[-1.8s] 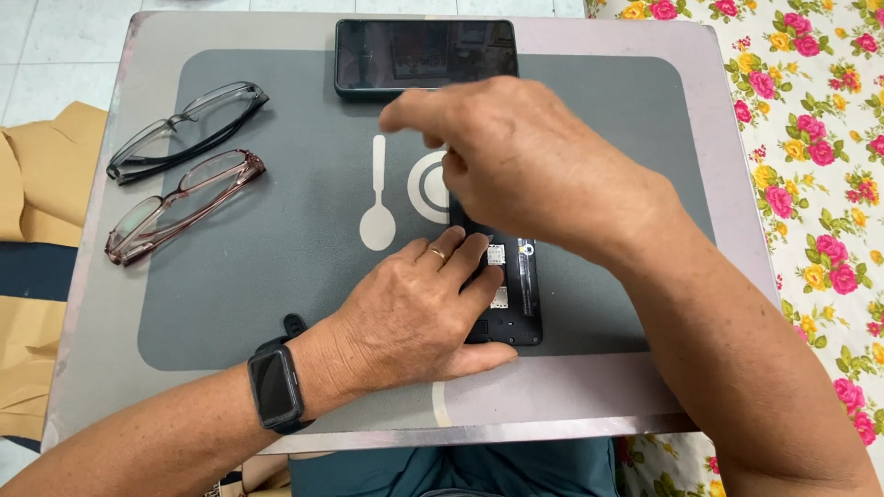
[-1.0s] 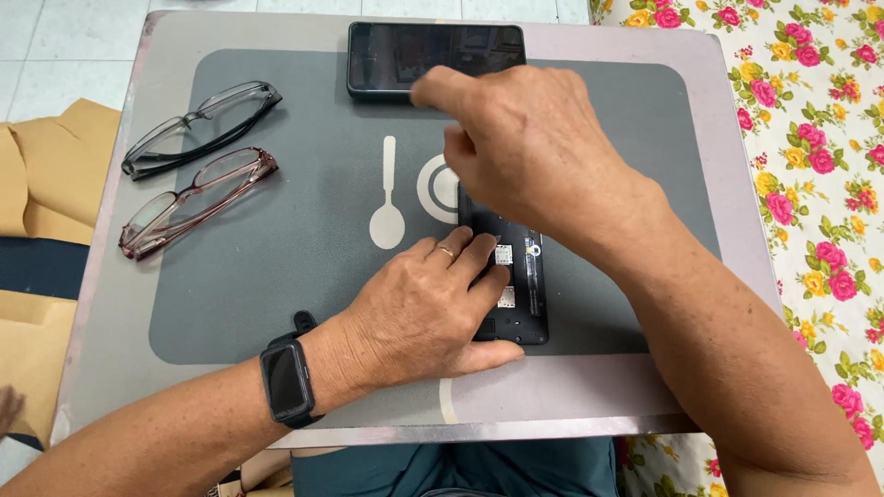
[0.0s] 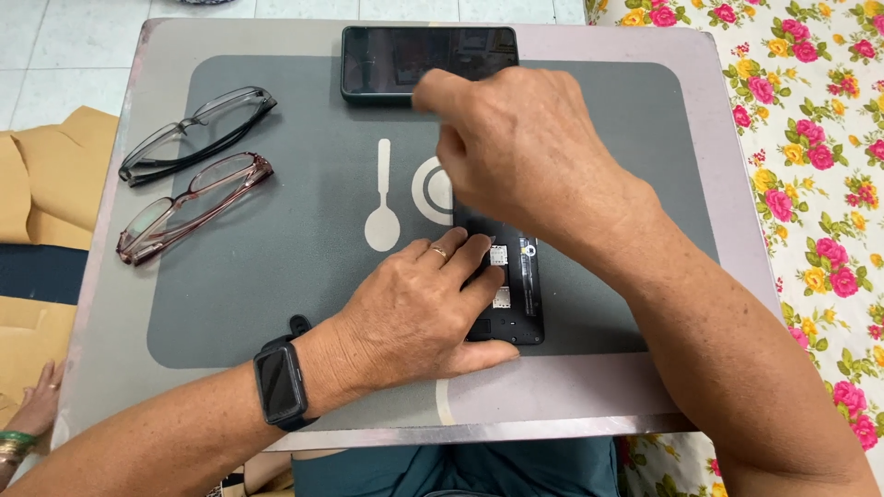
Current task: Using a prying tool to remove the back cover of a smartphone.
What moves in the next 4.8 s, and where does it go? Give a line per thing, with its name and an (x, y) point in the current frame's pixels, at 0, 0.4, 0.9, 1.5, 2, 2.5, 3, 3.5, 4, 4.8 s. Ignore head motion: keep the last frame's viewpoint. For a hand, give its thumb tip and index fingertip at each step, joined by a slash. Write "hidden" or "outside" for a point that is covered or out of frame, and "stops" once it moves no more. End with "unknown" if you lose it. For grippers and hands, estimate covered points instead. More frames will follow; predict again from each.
small brass-coloured screwdriver: hidden hidden (463, 168) (464, 151) (465, 135) hidden hidden hidden hidden (496, 143)
left hand: (518, 348)/(487, 273) (517, 347)/(487, 273) (518, 348)/(488, 274) (519, 348)/(490, 271) (520, 348)/(491, 273) (517, 344)/(491, 275) (509, 343)/(488, 273) (507, 342)/(489, 273) (499, 299)/(474, 262) (479, 231)/(455, 176)
right hand: (472, 123)/(449, 115) (474, 119)/(445, 114) (471, 105)/(466, 124) (481, 133)/(426, 92) (471, 139)/(412, 101) (488, 121)/(441, 98) (475, 136)/(433, 95) (471, 116)/(443, 111) (481, 123)/(443, 95) (511, 144)/(461, 90)

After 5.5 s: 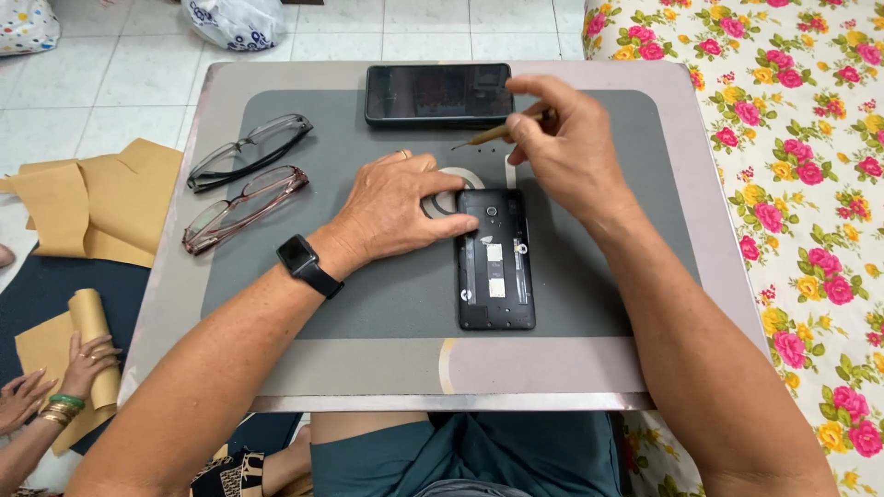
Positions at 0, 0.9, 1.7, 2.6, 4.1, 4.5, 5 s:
small brass-coloured screwdriver: (503, 130) (513, 128) (581, 143) (608, 146) (592, 154) (593, 151) (596, 174)
left hand: (473, 222)/(464, 193) (447, 144)/(451, 152) (452, 156)/(465, 153) (486, 156)/(488, 137) (422, 170)/(454, 162) (424, 168)/(453, 157) (425, 201)/(431, 199)
right hand: (510, 117)/(502, 88) (522, 119)/(517, 89) (597, 106)/(575, 95) (603, 153)/(598, 98) (599, 130)/(601, 97) (604, 126)/(606, 92) (612, 135)/(607, 111)

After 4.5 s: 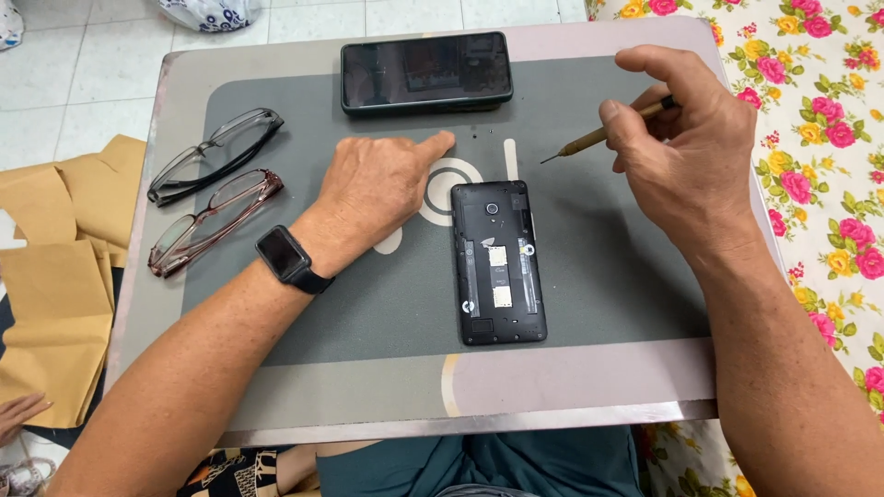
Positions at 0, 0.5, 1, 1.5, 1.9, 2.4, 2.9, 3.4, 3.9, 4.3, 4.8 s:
small brass-coloured screwdriver: (602, 134) (607, 163) (563, 204) (551, 210) hidden hidden hidden hidden hidden hidden hidden
left hand: (410, 159)/(442, 145) (413, 197)/(421, 193) (442, 211)/(458, 189) (475, 264)/(460, 212) (484, 278)/(466, 206) (487, 279)/(477, 201) (483, 279)/(471, 205) (482, 280)/(470, 206) (481, 290)/(481, 201) (483, 297)/(482, 213) (484, 306)/(484, 213)
right hand: (615, 104)/(617, 62) (625, 115)/(619, 87) (579, 157)/(556, 150) (564, 169)/(540, 158) (537, 176)/(530, 170) (554, 191)/(504, 169) (547, 187)/(497, 160) (551, 191)/(494, 172) (560, 200)/(509, 185) (558, 188)/(520, 191) (546, 174)/(520, 185)

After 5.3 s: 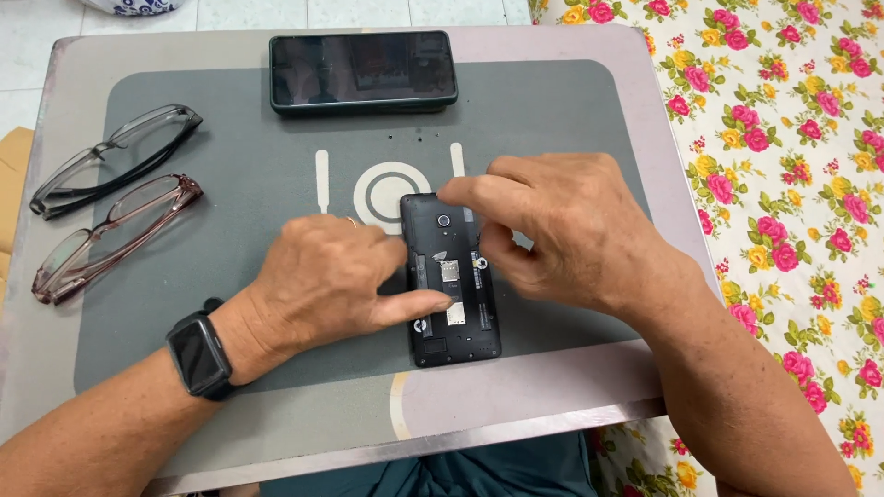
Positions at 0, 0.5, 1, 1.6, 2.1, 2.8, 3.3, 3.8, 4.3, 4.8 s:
left hand: (445, 301)/(370, 275) (435, 296)/(378, 267) (445, 294)/(433, 229) (447, 311)/(438, 233) (451, 320)/(431, 228) (447, 317)/(435, 226) stops
right hand: (511, 211)/(452, 201) (496, 188)/(468, 202) (517, 194)/(469, 195) (489, 188)/(465, 193) (488, 183)/(471, 192) (500, 203)/(442, 193) (504, 221)/(439, 209) (482, 195)/(471, 200) (491, 195)/(466, 196) (520, 215)/(468, 175)

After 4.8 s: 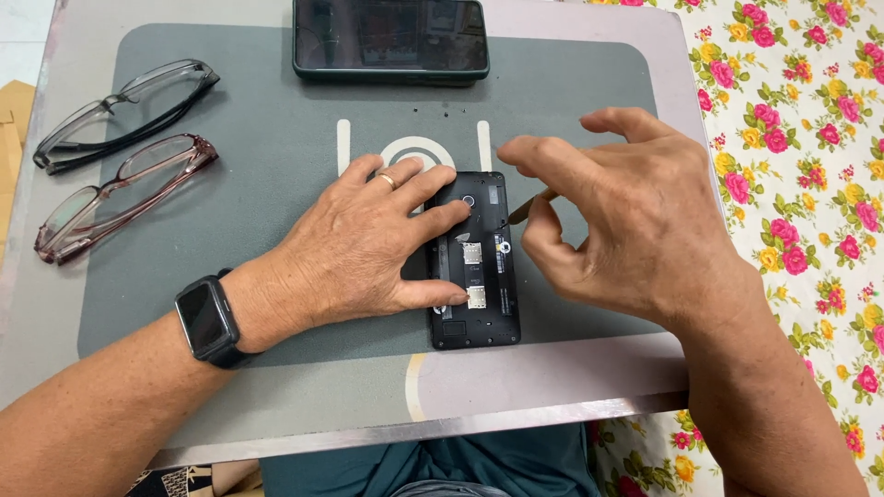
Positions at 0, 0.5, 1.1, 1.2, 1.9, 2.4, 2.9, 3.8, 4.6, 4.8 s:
small brass-coloured screwdriver: (528, 208) (515, 218) (512, 219) (511, 219) hidden hidden (540, 196) (537, 198) (510, 220) (514, 217)
right hand: (557, 198)/(507, 152) (518, 172)/(508, 159) (540, 183)/(497, 180) (546, 203)/(489, 179) (509, 182)/(475, 181) (521, 192)/(472, 164) (512, 192)/(498, 162) (541, 194)/(497, 164) (536, 221)/(466, 193) (515, 200)/(486, 176)

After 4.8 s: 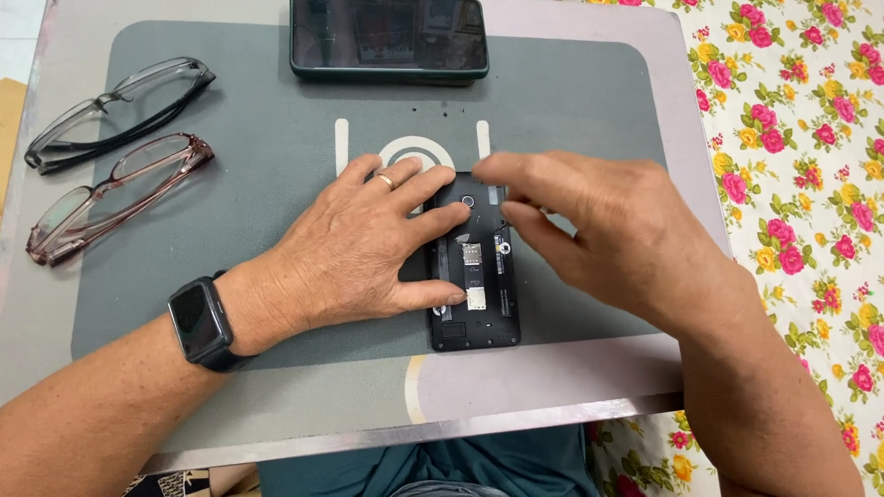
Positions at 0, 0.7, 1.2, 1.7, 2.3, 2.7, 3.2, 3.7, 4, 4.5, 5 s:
small brass-coloured screwdriver: (515, 218) (527, 209) (522, 213) (525, 210) (517, 216) (518, 214) (536, 197) (558, 114) (531, 105) (532, 109) (544, 108)
left hand: (459, 296)/(459, 212) (459, 295)/(458, 212) (460, 296)/(459, 212) (460, 295)/(459, 210) (460, 296)/(460, 211) (459, 296)/(460, 211) (458, 298)/(460, 209) (451, 306)/(457, 214) (447, 150)/(437, 139) (457, 129)/(467, 123) (447, 124)/(451, 145)
right hand: (516, 200)/(486, 176) (545, 194)/(495, 167) (535, 171)/(514, 159) (545, 181)/(501, 158) (545, 179)/(502, 167) (548, 183)/(499, 162) (563, 172)/(521, 142) (582, 95)/(568, 60) (561, 89)/(551, 60) (557, 88)/(545, 61) (574, 92)/(559, 61)

